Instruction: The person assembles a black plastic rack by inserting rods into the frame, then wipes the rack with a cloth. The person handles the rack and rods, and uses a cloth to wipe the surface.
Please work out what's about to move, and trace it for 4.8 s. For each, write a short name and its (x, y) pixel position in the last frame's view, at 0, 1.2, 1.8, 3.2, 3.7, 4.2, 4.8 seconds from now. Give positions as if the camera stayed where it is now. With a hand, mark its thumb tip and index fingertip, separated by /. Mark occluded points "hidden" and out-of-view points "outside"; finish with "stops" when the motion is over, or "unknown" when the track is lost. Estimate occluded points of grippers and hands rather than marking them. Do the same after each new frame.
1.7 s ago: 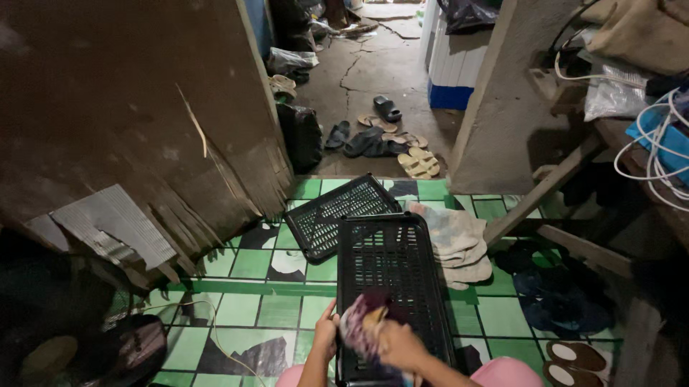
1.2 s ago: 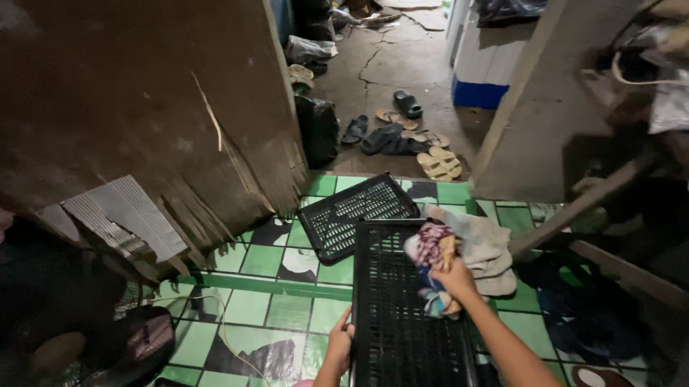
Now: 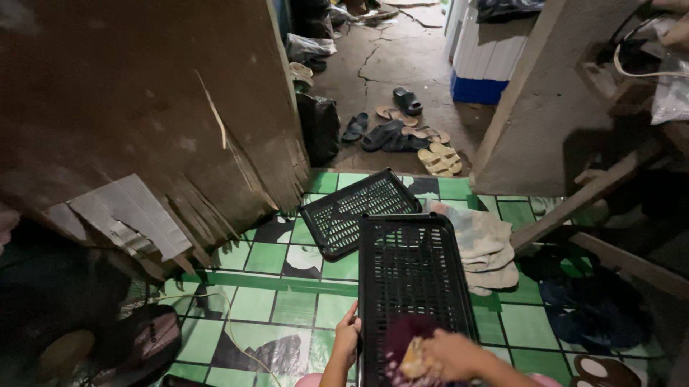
multicolored patchwork cloth: (413, 353) (447, 305) (431, 316) (436, 332) (436, 332) (434, 314) (439, 285)
black plastic rod: hidden hidden hidden hidden hidden (301, 358) (401, 319)
black plastic rod: hidden hidden hidden hidden hidden (301, 368) (412, 326)
black plastic rod: hidden hidden hidden hidden hidden (292, 371) (400, 325)
black plastic rod: hidden hidden hidden hidden hidden (287, 373) (395, 323)
left hand: (363, 320)/(358, 299) (369, 329)/(361, 320) (378, 344)/(358, 321) outside outside (319, 373)/(310, 364) (413, 316)/(386, 313)
right hand: (432, 379)/(421, 364) (458, 338)/(473, 297) (439, 355)/(437, 319) (475, 382)/(464, 355) (466, 380)/(457, 351) (441, 332)/(451, 304) (463, 299)/(464, 299)

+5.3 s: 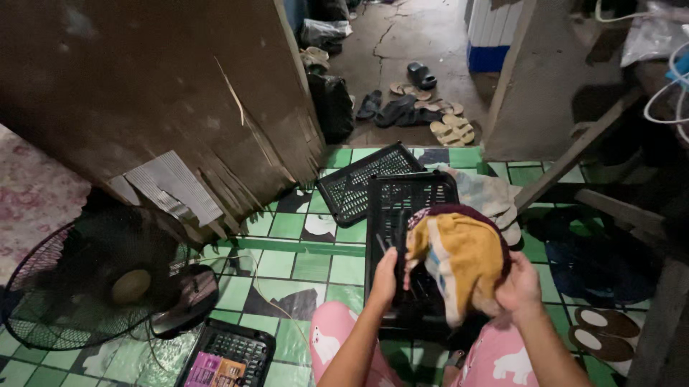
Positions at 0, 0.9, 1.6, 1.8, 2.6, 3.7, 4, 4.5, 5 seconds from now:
multicolored patchwork cloth: (456, 258) (478, 265) (506, 284) (500, 272) (505, 273) (462, 281) (466, 282) (455, 300) (529, 298)
black plastic rod: (408, 268) (422, 270) (483, 259) (480, 270) (495, 279) (485, 253) (487, 255) (445, 249) (364, 287)
black plastic rod: (401, 268) (416, 273) stops
black plastic rod: (385, 255) (406, 269) stops
left hand: (396, 251)/(407, 256) (488, 281)/(486, 274) (479, 262)/(476, 255) (475, 275)/(478, 264) (462, 296)/(473, 320) (456, 277)/(468, 287) (459, 285)/(456, 297) (453, 258)/(456, 245) (373, 289)/(370, 273)
right hand: (508, 249)/(489, 243) (532, 250)/(515, 250) (524, 266)/(506, 260) (548, 264)/(536, 252) (551, 242)/(549, 241) (476, 273)/(475, 264) (482, 275)/(482, 268) (471, 275)/(465, 268) (573, 285)/(570, 280)

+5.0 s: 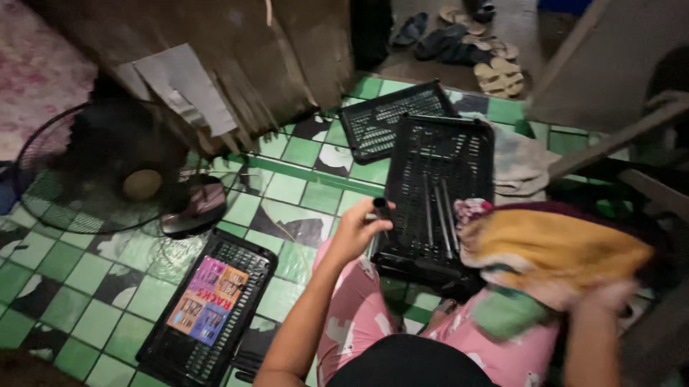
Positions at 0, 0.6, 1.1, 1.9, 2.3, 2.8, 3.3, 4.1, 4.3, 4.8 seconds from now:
multicolored patchwork cloth: (549, 258) (548, 263) (549, 263) (443, 148) (444, 155) stops
black plastic rod: (380, 220) (373, 239) (370, 237) (366, 234) (368, 226) (377, 231) (386, 239) (377, 244) stops
black plastic rod: (449, 217) (449, 217) (449, 217) (449, 217) (448, 212) (458, 219) (468, 248) (419, 215) (378, 235) (395, 243)
left hand: (390, 224)/(391, 207) (379, 248)/(379, 232) (378, 249)/(378, 234) (373, 246)/(376, 231) (376, 241)/(378, 225) (380, 243)/(383, 228) (386, 250)/(386, 232) (381, 253)/(379, 235) stops
right hand: (600, 253)/(597, 247) (626, 255)/(619, 246) (647, 242)/(637, 232) (473, 138)/(473, 132) (448, 230)/(464, 223) (468, 241)/(474, 247) (471, 262)/(473, 267) (418, 247)/(427, 232) (397, 258)/(411, 249) (407, 254)/(418, 246)

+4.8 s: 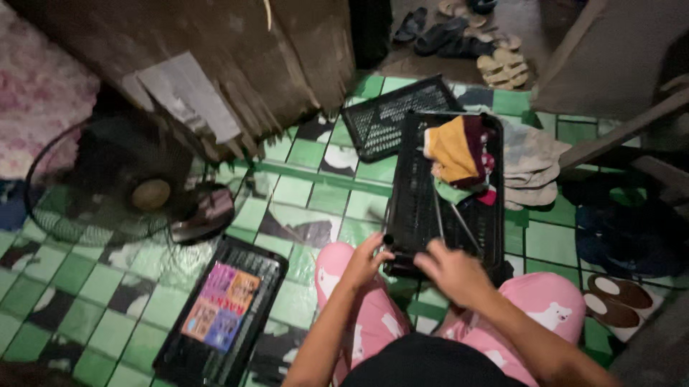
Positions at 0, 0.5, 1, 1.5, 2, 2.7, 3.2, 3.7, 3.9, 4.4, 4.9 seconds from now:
multicolored patchwork cloth: (460, 157) (460, 157) (460, 157) (460, 157) (448, 134) (674, 203) (546, 264) (593, 260) (594, 273) (572, 286) (584, 304)
black plastic rack frame: (447, 193) (447, 193) (445, 192) (416, 182) stops
black plastic rod: (388, 247) (389, 254) (377, 245) (331, 202) stops
black plastic rod: (415, 250) (457, 234) (500, 225) (413, 229) (380, 207) (409, 189) (521, 216) (519, 244) (522, 239) (509, 228) (480, 210)
left hand: (392, 255)/(391, 239) (392, 259)/(389, 243) (398, 251)/(375, 249) (363, 224)/(345, 221) (372, 218)/(387, 224) (398, 207)/(402, 189) (474, 245)/(466, 228) (469, 255)/(472, 263) (476, 255)/(476, 264) (479, 260)/(467, 273) (481, 187)/(496, 193)
right hand: (422, 257)/(433, 249) (444, 249)/(455, 246) (481, 255)/(495, 250) (413, 253)/(422, 257) (436, 181)/(441, 170) (613, 189)/(616, 164) (500, 219)/(497, 199) (524, 221)/(523, 202) (509, 228)/(505, 210) (489, 248)/(480, 233) (482, 250)/(469, 237)

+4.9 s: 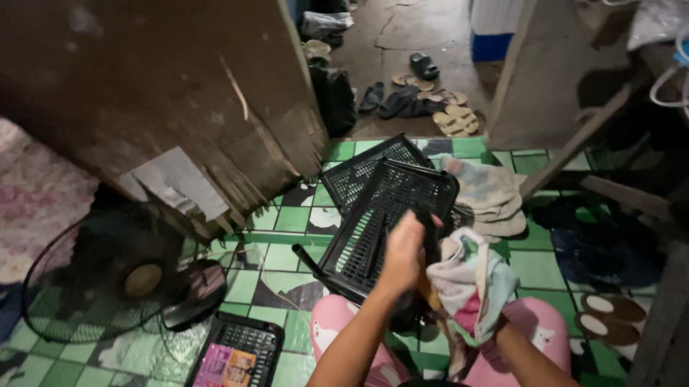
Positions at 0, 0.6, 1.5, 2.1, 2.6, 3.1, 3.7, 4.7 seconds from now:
multicolored patchwork cloth: (468, 285) (505, 269) (483, 273) (478, 276) (470, 289) (436, 312) (390, 326) (396, 342)
black plastic rod: (423, 242) (451, 271) (372, 282) (391, 306) (383, 298) stops
black plastic rod: (392, 260) (392, 260) (392, 260) (392, 260) (392, 260) (392, 260) (406, 259) (428, 291)
left hand: (418, 223)/(433, 227) (457, 251)/(451, 243) (382, 282)/(376, 270) (394, 308)/(388, 288) (401, 321)/(371, 295) (415, 364)/(414, 336) (394, 309)/(381, 292) (394, 308)/(389, 300)
right hand: (446, 281)/(433, 271) (484, 268)/(474, 256) (496, 259)/(486, 250) (486, 262)/(475, 256) (464, 285)/(453, 285) (488, 289)/(491, 291) (394, 279)/(408, 291) (427, 291)/(432, 275)

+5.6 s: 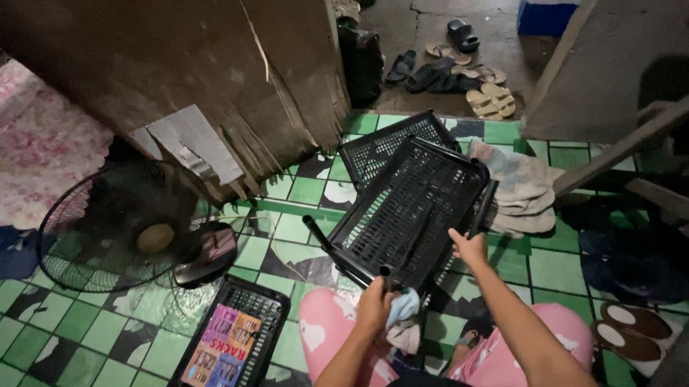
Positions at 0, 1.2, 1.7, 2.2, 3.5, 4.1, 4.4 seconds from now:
multicolored patchwork cloth: (403, 320) (327, 273) (321, 271) (348, 296) (401, 319) (475, 330) (487, 308)
black plastic rack frame: (409, 213) (392, 221) (397, 233) stops
black plastic rod: (318, 233) (300, 171) (318, 168) stops
black plastic rod: (385, 281) (296, 237) (301, 233) stops
black plastic rod: (480, 213) (493, 249) (516, 270) (515, 248) (495, 249) (507, 248) (501, 244)
black plastic rod: (416, 236) (416, 236) (416, 236) (416, 236) (397, 267) (521, 275) (550, 251)
left hand: (393, 293)/(388, 284) (309, 253)/(303, 244) (304, 257)/(293, 252) (353, 285)/(336, 276) (404, 284)/(389, 258) (490, 269)/(491, 249) (511, 261)/(501, 242)
right hand: (449, 229)/(462, 237) (446, 249)/(457, 254) (490, 281)/(493, 283) (486, 264)/(495, 255) (408, 277)/(409, 262) (532, 299)/(538, 286) (577, 284)/(595, 278)

